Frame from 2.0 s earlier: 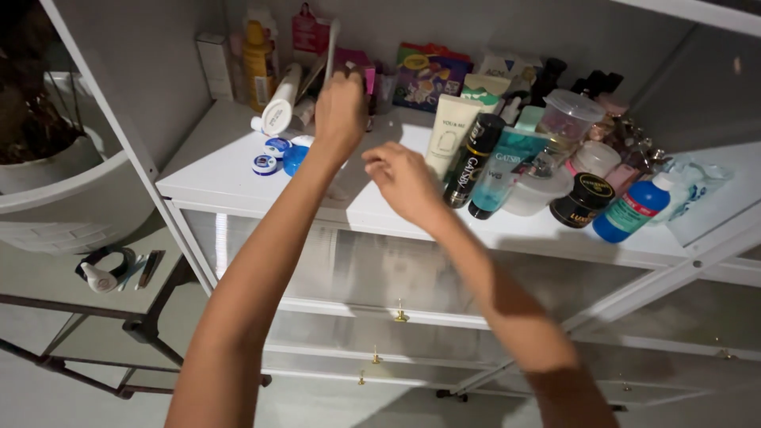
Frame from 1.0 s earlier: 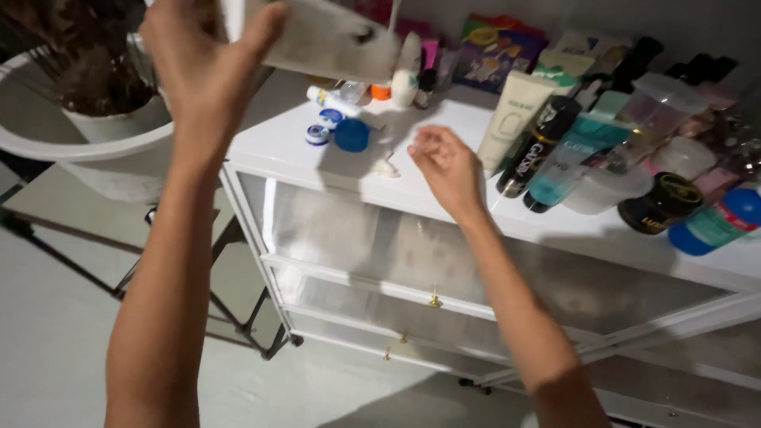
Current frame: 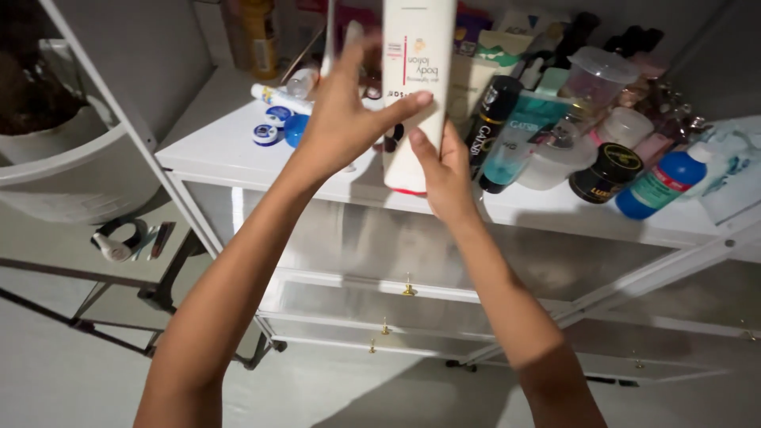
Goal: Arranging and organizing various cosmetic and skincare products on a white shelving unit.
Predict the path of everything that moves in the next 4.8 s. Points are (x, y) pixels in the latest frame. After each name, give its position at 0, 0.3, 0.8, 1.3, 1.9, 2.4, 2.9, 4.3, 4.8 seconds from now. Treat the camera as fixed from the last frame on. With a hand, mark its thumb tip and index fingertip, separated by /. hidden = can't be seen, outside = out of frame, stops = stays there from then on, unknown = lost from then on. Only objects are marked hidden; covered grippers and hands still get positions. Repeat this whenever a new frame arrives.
large white body lotion bottle: (416, 89) (419, 82) (514, 112) (652, 147) outside outside (721, 185) stops
round translucent blue container: (297, 130) (297, 130) (297, 130) (297, 130) (297, 130) (297, 130) (297, 130) (292, 128) (327, 102)
crumpled white tissue: (337, 154) (337, 154) (337, 154) (337, 154) (337, 154) (337, 154) (337, 154) hidden (381, 156)
left hand: (425, 92)/(394, 39) (424, 109)/(414, 84) (514, 165)/(505, 112) (604, 202)/(622, 159) (637, 268)/(665, 241) (643, 272)/(669, 245) (636, 288)/(684, 268) (301, 139)/(287, 108) (343, 118)/(323, 79)
right hand: (417, 133)/(414, 113) (406, 160)/(415, 130) (464, 220)/(483, 181) (607, 231)/(647, 213) (681, 210)/(699, 199) (684, 213)/(705, 205) (750, 227)/outside (326, 166)/(317, 162) (386, 174)/(366, 162)

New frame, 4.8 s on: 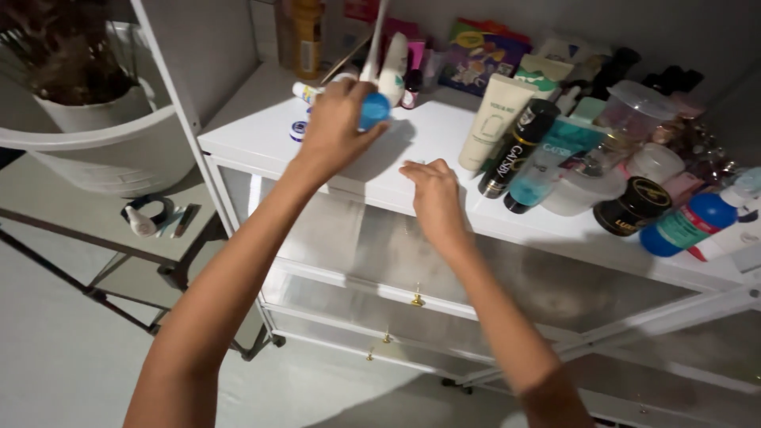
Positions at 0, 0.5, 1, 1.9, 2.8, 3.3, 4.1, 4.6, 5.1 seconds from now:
round translucent blue container: (372, 109) (441, 127) (391, 138) (412, 156) (134, 249) (178, 271) (174, 238) stops
crumpled white tissue: (416, 165) hidden hidden hidden (213, 237) (200, 274) (273, 236) (349, 196) (380, 192)
small blue and white jar: (300, 130) (300, 130) (300, 130) (300, 130) (300, 130) (300, 130) (300, 130) (310, 119) (319, 109)
left hand: (386, 126)/(371, 88) (432, 107)/(433, 129) (398, 155)/(389, 118) (420, 172)/(407, 138) (156, 257)/(117, 230) (193, 278)/(168, 262) (225, 236)/(217, 226) (331, 138)/(313, 120) (329, 123)/(311, 98)
right hand: (420, 183)/(402, 169) (419, 179)/(408, 175) (458, 223)/(447, 195) (415, 218)/(408, 196) (230, 228)/(219, 213) (213, 263)/(198, 259) (237, 233)/(229, 227) (371, 189)/(371, 181) (399, 187)/(397, 178)

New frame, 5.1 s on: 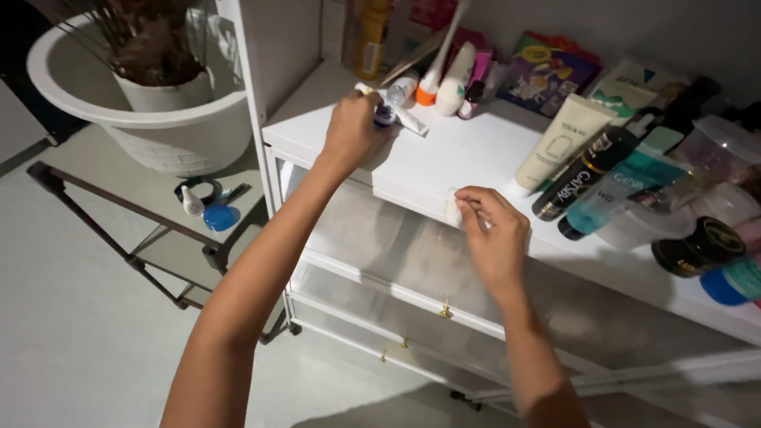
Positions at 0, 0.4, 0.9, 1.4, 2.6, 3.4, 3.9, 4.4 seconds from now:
crumpled white tissue: (454, 208) (478, 180) (489, 185) (504, 192) stops
small blue and white jar: (384, 114) (402, 136) (414, 164) (550, 222) (607, 247) (620, 252) stops
small blue and white jar: (394, 139) (398, 145) (413, 175) (547, 233) hidden (611, 262) stops
small white sunscreen tube: (402, 115) (402, 115) (402, 115) (402, 115) (402, 115) (418, 121) (421, 120) (559, 179)
left hand: (393, 130)/(379, 104) (405, 159)/(394, 125) (423, 183)/(416, 149) (537, 240)/(536, 208) (541, 281)/(542, 270) (401, 119)/(408, 106) (404, 144)/(406, 112) (563, 212)/(546, 176)
right hand: (461, 202)/(460, 193) (477, 176)/(480, 166) (426, 170)/(416, 154) (549, 246)/(562, 211) (586, 262)/(592, 247) (465, 179)/(456, 170) (481, 169)/(482, 154) (558, 181)/(572, 163)

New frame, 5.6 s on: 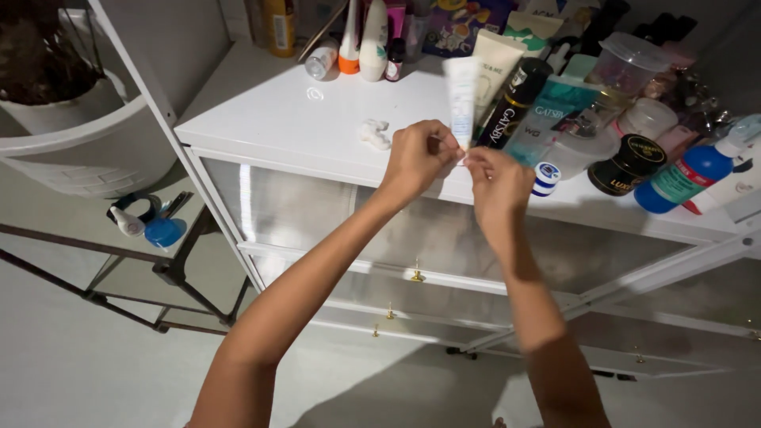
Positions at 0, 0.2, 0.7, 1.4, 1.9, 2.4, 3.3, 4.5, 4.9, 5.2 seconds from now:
crumpled white tissue: (375, 134) (375, 134) (375, 134) (356, 128) (324, 109) (290, 87) (350, 91) (320, 92) hidden hidden
small white sunscreen tube: (461, 102) (485, 109) (481, 115) stops
left hand: (459, 150)/(450, 148) (461, 154)/(447, 150) (455, 161)/(449, 144) (346, 125)/(350, 107) (306, 108)/(308, 93) (282, 96)/(288, 73) (285, 87)/(286, 80) (236, 146)/(226, 116) stops
right hand: (467, 160)/(469, 153) (461, 163)/(465, 155) (465, 169)/(469, 164) (375, 142)/(363, 137) (407, 147)/(401, 145) (354, 153)/(319, 126) (347, 161)/(391, 144) (335, 149)/(373, 135) (237, 109)/(285, 128) (275, 160)/(300, 125)

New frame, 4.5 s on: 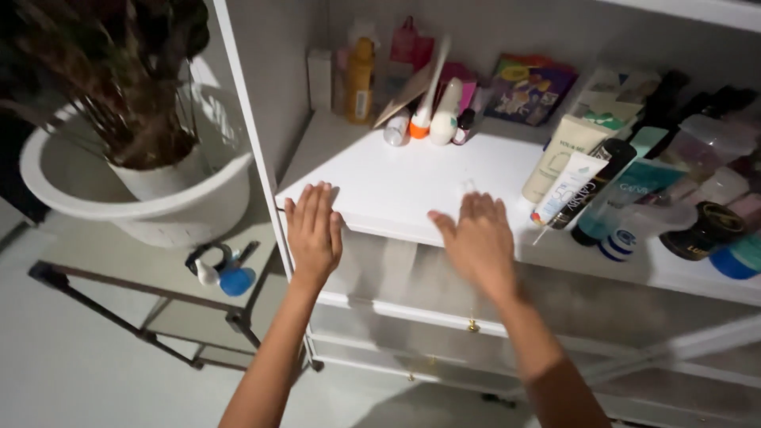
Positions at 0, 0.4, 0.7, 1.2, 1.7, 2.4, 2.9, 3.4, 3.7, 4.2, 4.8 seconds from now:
crumpled white tissue: (467, 188) hidden hidden hidden hidden (438, 198) (332, 175) (494, 208) (383, 195) (327, 222) (221, 273)
left hand: (333, 210)/(326, 183) (333, 210)/(326, 184) (333, 213)/(326, 186) (328, 212)/(321, 184) (328, 213)/(295, 185) (322, 215)/(296, 186) (320, 215)/(297, 186) (325, 223)/(304, 195) (321, 223)/(301, 195) (336, 247)/(323, 212) (220, 287)/(201, 267)
right hand: (427, 215)/(458, 200) (342, 179)/(374, 192) (374, 225)/(391, 190) (313, 131)/(325, 126) (338, 162)/(340, 146) (447, 231)/(446, 208) (327, 212)/(345, 179) (446, 228)/(487, 223) (385, 222)/(388, 204) (331, 228)/(327, 218) (239, 272)/(233, 264)

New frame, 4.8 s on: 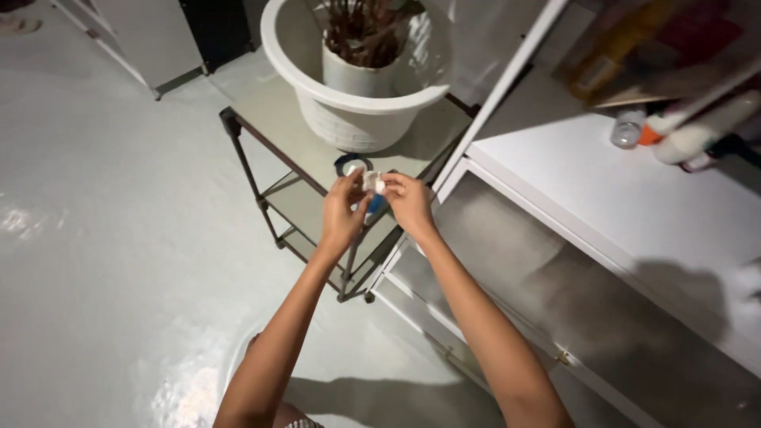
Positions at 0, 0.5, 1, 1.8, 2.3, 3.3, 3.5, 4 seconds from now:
crumpled white tissue: (373, 182) (376, 173) (389, 166) stops
white OFF lotion bottle with orange cap: (696, 107) (696, 107) (696, 107) (696, 107) (696, 107) (696, 107) (696, 107) (691, 84)
left hand: (370, 194)/(363, 168) (366, 205)/(364, 187) (463, 198)/(456, 195) outside outside (700, 133)/(691, 98) (676, 123)/(673, 68) (654, 124)/(659, 87)
right hand: (383, 188)/(381, 179) (383, 190)/(387, 175) (458, 236)/(464, 234) outside outside (718, 165)/(753, 150) (718, 110)/(747, 103) (745, 23)/outside

